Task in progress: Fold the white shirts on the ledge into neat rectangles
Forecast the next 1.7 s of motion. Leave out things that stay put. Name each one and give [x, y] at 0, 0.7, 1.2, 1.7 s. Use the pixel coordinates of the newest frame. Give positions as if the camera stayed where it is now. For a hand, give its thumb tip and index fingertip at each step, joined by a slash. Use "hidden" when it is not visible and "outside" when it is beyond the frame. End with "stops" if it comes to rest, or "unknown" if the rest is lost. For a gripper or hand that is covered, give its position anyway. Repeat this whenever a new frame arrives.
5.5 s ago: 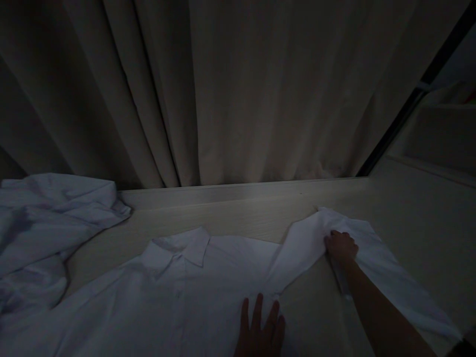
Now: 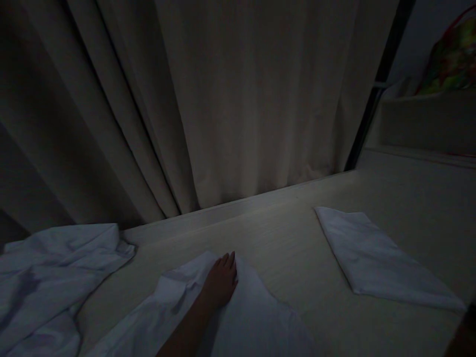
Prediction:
left hand: [235, 279]/[237, 263] [230, 254]/[232, 251] [241, 259]/[244, 255] [234, 257]/[238, 256]

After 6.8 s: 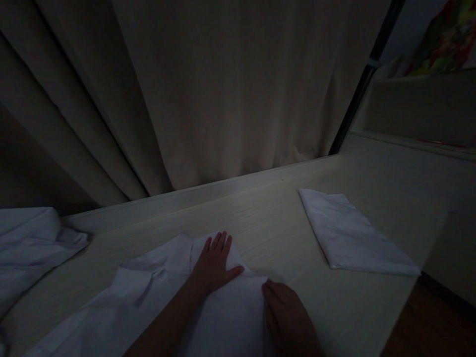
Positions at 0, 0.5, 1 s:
right hand: [275, 307]/[265, 289] [269, 313]/[262, 285] [268, 321]/[260, 293]

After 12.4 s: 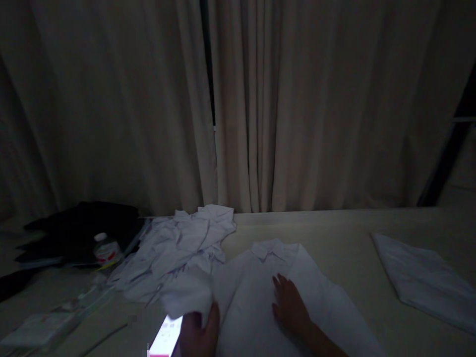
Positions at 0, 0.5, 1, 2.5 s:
white collared shirt: [262, 307] [263, 319] [258, 319] [242, 281]
left hand: [219, 297]/[217, 298] [233, 280]/[243, 268] [223, 295]/[220, 285] [234, 264]/[230, 255]
right hand: [272, 301]/[273, 278] [262, 244]/[260, 233] [242, 244]/[236, 243] [164, 249]/[170, 251]

